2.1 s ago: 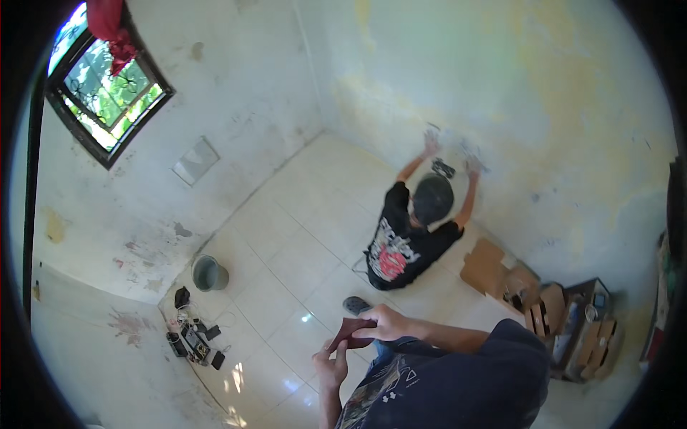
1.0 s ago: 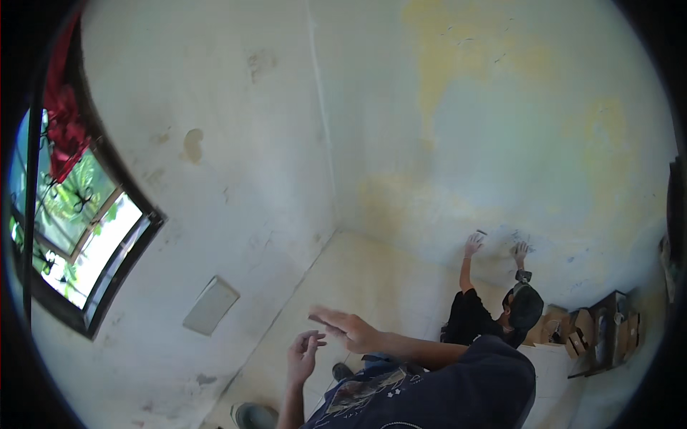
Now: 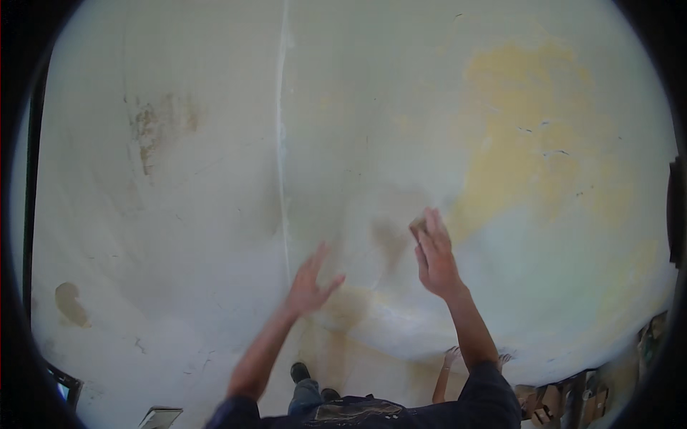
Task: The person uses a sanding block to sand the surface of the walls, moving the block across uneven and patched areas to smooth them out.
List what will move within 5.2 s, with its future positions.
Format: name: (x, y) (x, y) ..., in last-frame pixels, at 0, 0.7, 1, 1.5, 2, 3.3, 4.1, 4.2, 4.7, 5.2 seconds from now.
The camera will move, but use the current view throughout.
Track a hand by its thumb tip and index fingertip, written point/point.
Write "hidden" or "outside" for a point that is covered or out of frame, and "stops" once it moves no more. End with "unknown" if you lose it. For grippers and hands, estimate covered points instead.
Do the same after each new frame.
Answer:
folded reddish-brown sandpaper: (421, 225) (457, 171) (451, 169) (421, 118) (346, 138) (345, 93) (297, 215) (289, 231) (290, 223) (287, 209)
left hand: (341, 279)/(324, 246) (360, 181)/(345, 153) (347, 207)/(332, 183) (347, 249)/(333, 226) (338, 262)/(333, 252) (313, 260)/(314, 259) (277, 191)/(272, 156) (270, 162)/(264, 123) (261, 169)/(261, 130) (255, 170)/(260, 130)
right hand: (420, 246)/(415, 226) (445, 183)/(450, 160) (440, 176)/(442, 154) (404, 130)/(401, 106) (338, 160)/(327, 145) (330, 111)/(326, 91) (302, 220)/(293, 223) (295, 232)/(289, 243) (296, 222)/(294, 236) (289, 216)/(287, 206)

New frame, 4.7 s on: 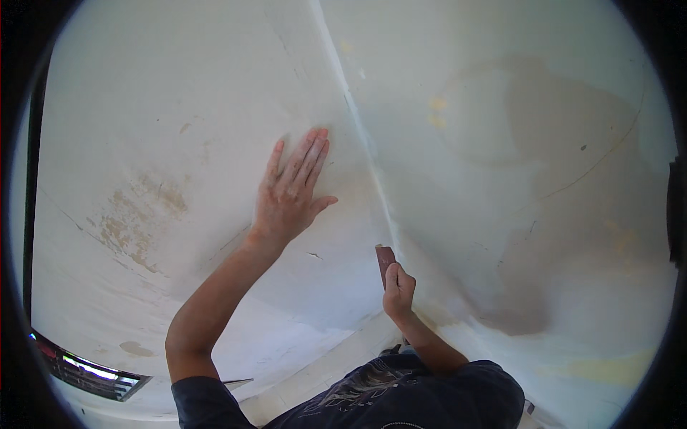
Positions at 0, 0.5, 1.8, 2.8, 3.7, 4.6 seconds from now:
folded reddish-brown sandpaper: (385, 262) (383, 244) (351, 214) (354, 195) (331, 198) (364, 201)
left hand: (335, 200)/(325, 142) (325, 203)/(323, 142) (275, 283)/(275, 248) (264, 316)/(258, 307) (285, 307)/(284, 306) (296, 302)/(298, 302)
right hand: (393, 264)/(388, 280) (383, 257)/(384, 237) (348, 233)/(352, 205) (330, 212)/(332, 189) (303, 232)/(296, 216) (340, 230)/(339, 209)

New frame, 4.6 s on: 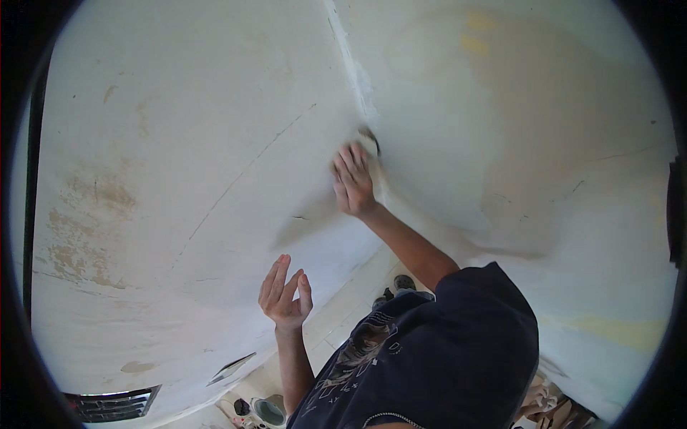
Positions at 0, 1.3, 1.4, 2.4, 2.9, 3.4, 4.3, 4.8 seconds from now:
folded reddish-brown sandpaper: (363, 145) (361, 182) (364, 181) (379, 189) (371, 206) (367, 216) (358, 219) (369, 202)
left hand: (299, 274)/(300, 273) (299, 272)/(299, 273) (299, 273)/(298, 274) (301, 251)/(289, 243) (296, 250)/(283, 243) (296, 249)/(284, 241) (291, 251)/(279, 244) (296, 248)/(286, 242)
right hand: (337, 181)/(335, 157) (339, 190)/(343, 170) (344, 193)/(348, 173) (367, 197)/(379, 185) (358, 210)/(366, 198) (352, 215)/(362, 206) (351, 218)/(358, 210) (365, 199)/(361, 199)

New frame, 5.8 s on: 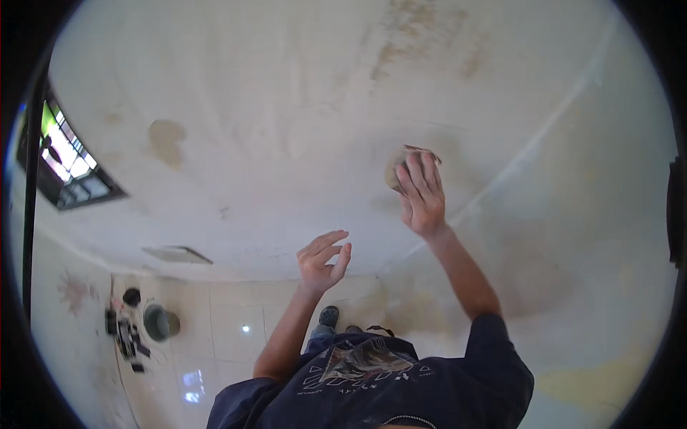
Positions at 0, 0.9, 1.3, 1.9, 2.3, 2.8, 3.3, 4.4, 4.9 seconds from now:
folded reddish-brown sandpaper: (411, 168) (301, 86) (288, 112) (249, 135) (223, 115) (221, 145) (184, 143) (216, 88) (195, 91)
left hand: (346, 244)/(343, 251) (260, 279)/(261, 282) (267, 281)/(269, 283) (268, 300)/(269, 303) (257, 298)/(259, 301) (253, 298)/(255, 300) (250, 297)/(252, 299) (257, 285)/(257, 283) (205, 246)/(208, 245)
right hand: (405, 185)/(404, 160) (303, 131)/(276, 107) (297, 151)/(265, 138) (270, 160)/(240, 153) (239, 149)/(214, 136) (231, 166)/(208, 158) (200, 150)/(178, 146) (229, 119)/(201, 104) (212, 118)/(184, 105)

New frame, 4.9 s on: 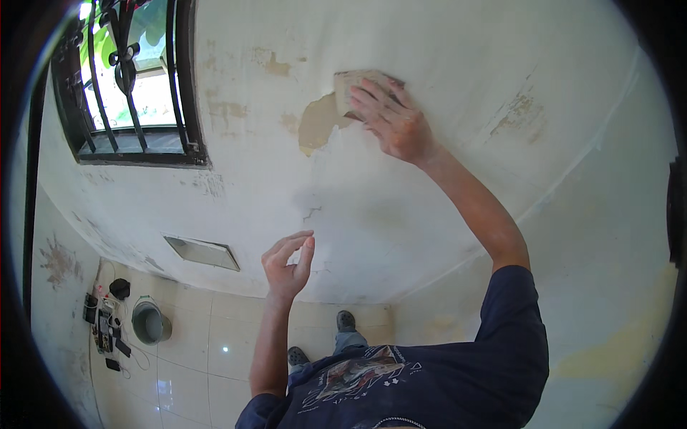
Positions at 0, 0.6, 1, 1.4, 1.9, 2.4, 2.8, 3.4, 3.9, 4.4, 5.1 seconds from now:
folded reddish-brown sandpaper: (365, 94) (335, 159) (359, 73) (335, 192) (369, 208) (409, 197) (407, 198) (408, 206) (393, 262) (370, 304) (375, 336)
left hand: (310, 238)/(310, 239) (305, 250)/(305, 251) (306, 248)/(306, 250) (297, 243)/(296, 242) (320, 109)/(312, 94) (327, 95)/(326, 92) (328, 128)/(328, 127) (362, 141)/(350, 95) (356, 210)/(347, 169) (370, 292)/(369, 290) (367, 327)/(365, 327)
right hand: (367, 123)/(354, 101) (349, 179)/(325, 169) (354, 116)/(337, 90) (345, 219)/(331, 206) (377, 240)/(364, 224) (413, 223)/(403, 205) (414, 222)/(401, 206) (415, 231)/(405, 213) (400, 268)/(397, 274) (370, 298)/(367, 301) (388, 303)/(382, 294)

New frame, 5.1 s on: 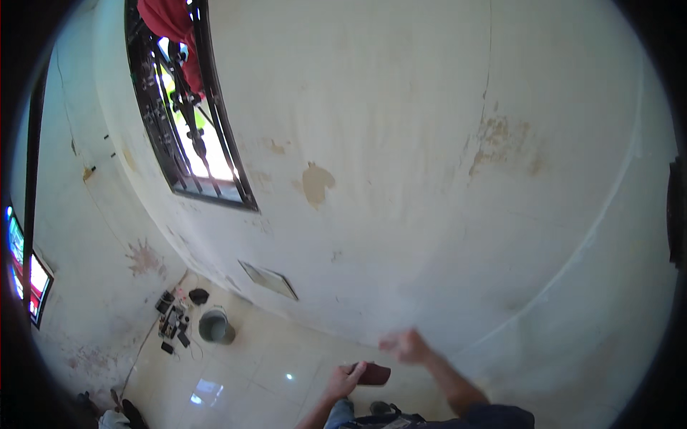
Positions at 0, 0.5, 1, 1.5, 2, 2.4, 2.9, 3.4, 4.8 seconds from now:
folded reddish-brown sandpaper: (371, 374) (364, 368) (356, 340) (318, 351) (330, 359) (332, 357) (327, 364) (329, 361) (325, 365)
left hand: (363, 364)/(367, 365) (355, 361)/(360, 364) (347, 331)/(355, 337) (308, 343)/(317, 347) (317, 351)/(328, 354) (320, 350)/(331, 354) (315, 356)/(327, 360) stops
right hand: (380, 344)/(380, 336) (362, 60)/(352, 12) (328, 135)/(307, 101) (341, 223)/(325, 183) (332, 135)/(316, 93) (334, 142)/(321, 107) (342, 231)/(332, 199) (306, 119)/(287, 80) (319, 163)/(301, 128)

